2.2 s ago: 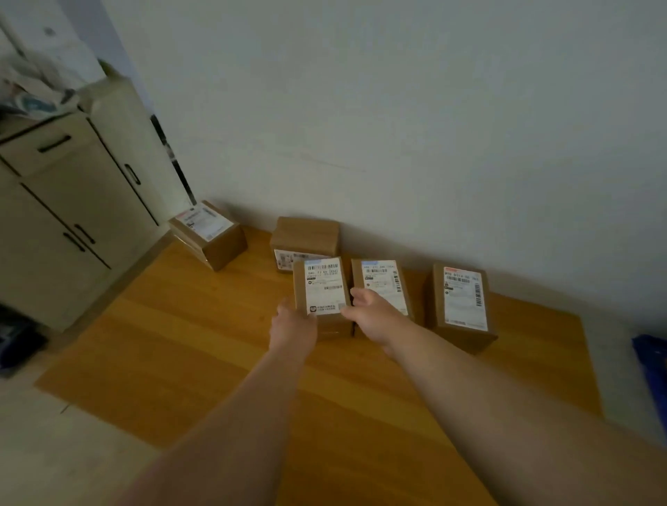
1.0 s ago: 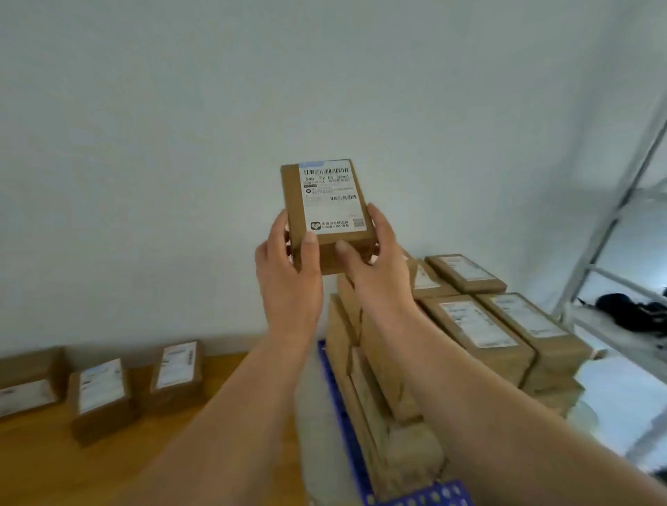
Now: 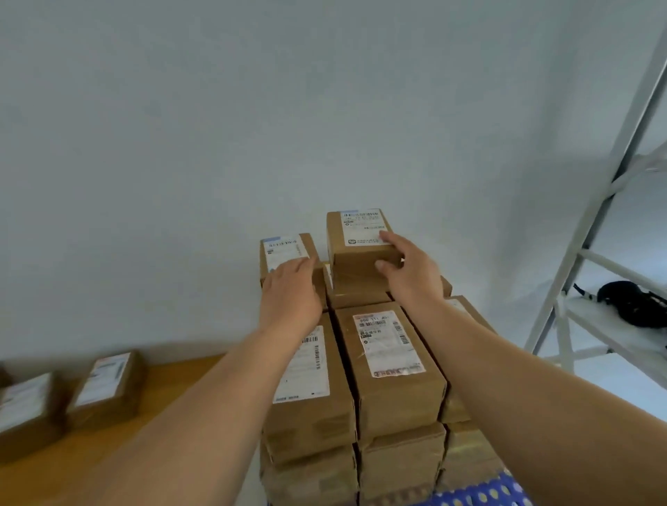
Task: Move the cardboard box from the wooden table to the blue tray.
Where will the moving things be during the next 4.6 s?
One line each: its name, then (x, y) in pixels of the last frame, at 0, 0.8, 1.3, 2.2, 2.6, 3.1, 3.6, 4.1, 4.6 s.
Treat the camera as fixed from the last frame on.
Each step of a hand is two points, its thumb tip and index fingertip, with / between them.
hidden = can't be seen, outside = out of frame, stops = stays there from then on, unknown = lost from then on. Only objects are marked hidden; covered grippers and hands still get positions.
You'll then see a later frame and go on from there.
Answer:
small cardboard box with blue-marked label and round logo: (361, 248) (350, 264) (350, 264) (348, 265) (341, 260) stops
small cardboard box with blue-marked label and side barcode: (25, 414) (25, 414) (25, 414) (25, 414) (25, 414) (25, 414) (25, 414) (25, 411) (42, 408)
left hand: (308, 281)/(309, 248) (324, 287)/(329, 250) (327, 287)/(326, 252) (321, 284)/(321, 251) (185, 323)/(174, 284) outside outside outside outside
right hand: (382, 257)/(385, 228) (370, 268)/(371, 241) (368, 275)/(367, 248) (376, 272)/(371, 229) (237, 296)/(215, 261) outside outside outside/(21, 380) outside/(44, 398)

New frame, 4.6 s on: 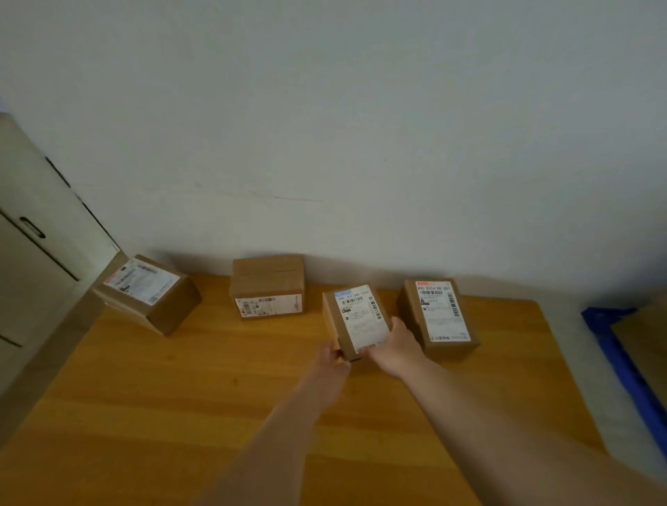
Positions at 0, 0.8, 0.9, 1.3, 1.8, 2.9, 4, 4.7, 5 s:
small cardboard box with blue-marked label and side barcode: (356, 321) (611, 293) outside hidden outside outside outside outside outside
left hand: (350, 361)/(341, 337) (632, 363)/(604, 328) outside unknown
right hand: (355, 352)/(386, 321) outside outside unknown

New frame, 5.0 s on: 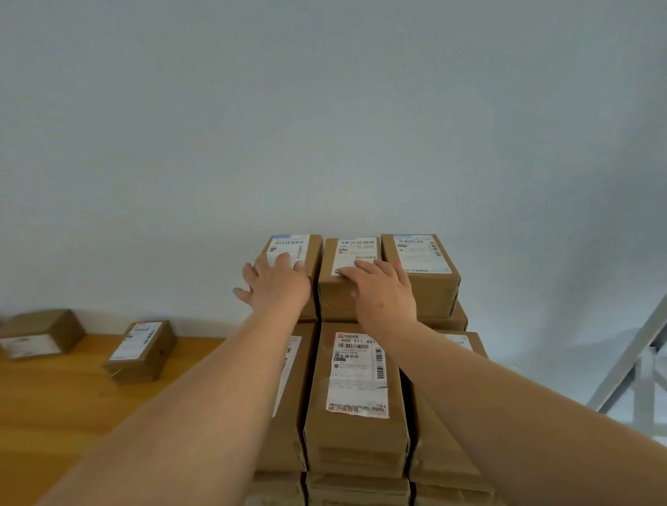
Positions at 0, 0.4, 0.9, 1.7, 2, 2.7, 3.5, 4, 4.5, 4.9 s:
small cardboard box with red-edged label: (41, 333) (41, 333) (41, 333) (41, 333) (41, 333) (41, 333) (41, 333) (43, 332) (45, 347) (53, 316)
left hand: (294, 262)/(285, 253) (300, 262)/(290, 252) (372, 276)/(352, 252) (367, 269)/(354, 246) (281, 288)/(275, 266) outside outside outside outside outside
right hand: (357, 288)/(339, 257) (359, 287)/(341, 255) (391, 286)/(395, 247) (381, 274)/(373, 241) (301, 307)/(288, 270) outside outside (4, 329)/(44, 310) outside/(67, 325) outside/(50, 331)

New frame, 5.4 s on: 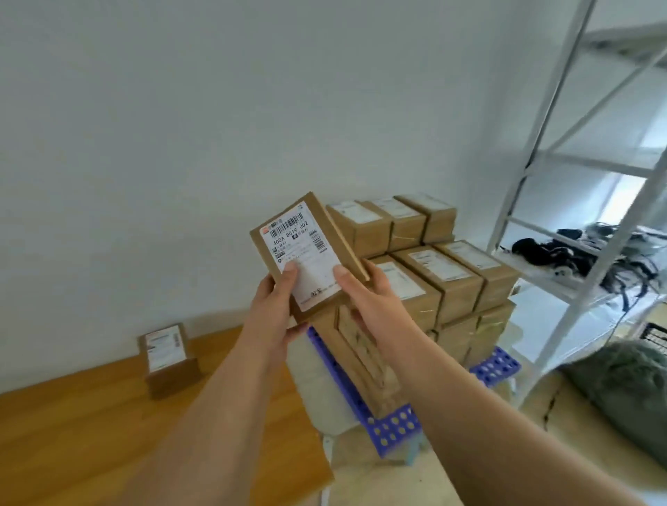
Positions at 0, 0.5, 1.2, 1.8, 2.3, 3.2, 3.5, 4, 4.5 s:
small cardboard box with red-edged label: (308, 255) (406, 245) (396, 261) (392, 258) (393, 258) (394, 257) (395, 257) (398, 257) (399, 261)
left hand: (295, 263)/(297, 266) (401, 243)/(385, 246) (405, 249)/(389, 262) (389, 248)/(380, 258) (388, 248)/(381, 258) (391, 246)/(376, 259) (392, 246)/(376, 257) (395, 244)/(379, 257) (395, 252)/(378, 263)
right hand: (332, 264)/(356, 258) (453, 234)/(440, 245) (442, 241)/(427, 253) (437, 239)/(423, 251) (436, 239)/(422, 250) (437, 238)/(423, 250) (439, 235)/(424, 247) (442, 236)/(426, 249) (441, 240)/(427, 253)

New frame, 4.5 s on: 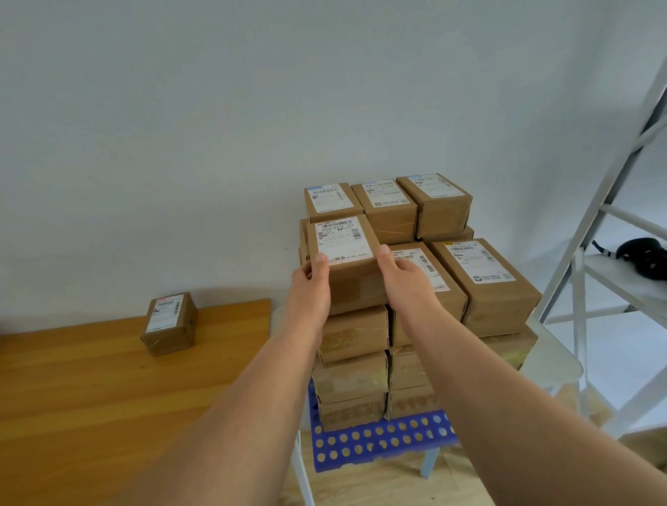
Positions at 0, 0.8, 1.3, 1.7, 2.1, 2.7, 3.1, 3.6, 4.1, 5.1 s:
left hand: (318, 251)/(315, 261) (310, 197)/(318, 213) (313, 192)/(329, 204) (319, 202)/(325, 213) (321, 216)/(318, 219) (318, 215)/(309, 216) (335, 187)/(323, 173) (245, 214)/(234, 205) (98, 304)/(87, 302) (145, 327)/(146, 326)
right hand: (384, 242)/(383, 255) (387, 183)/(385, 201) (361, 171)/(363, 200) (364, 173)/(358, 204) (366, 182)/(361, 218) (374, 184)/(368, 210) (403, 175)/(393, 199) (275, 161)/(271, 188) (144, 271)/(156, 275) (161, 323)/(179, 324)

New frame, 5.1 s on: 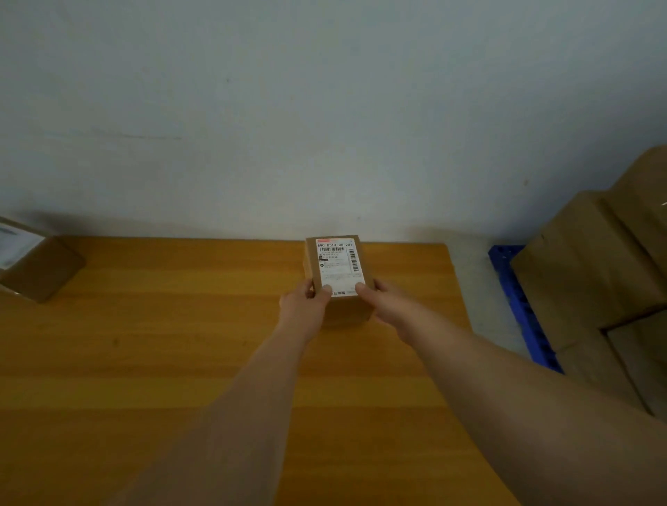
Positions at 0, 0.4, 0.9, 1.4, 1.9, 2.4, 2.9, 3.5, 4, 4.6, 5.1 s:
small cardboard box with orange-marked label: (337, 276) (374, 261) outside hidden hidden outside outside outside outside outside outside
left hand: (329, 284)/(316, 274) (351, 287)/(335, 272) unknown
right hand: (352, 281)/(359, 278) (408, 283)/(415, 271) outside unknown

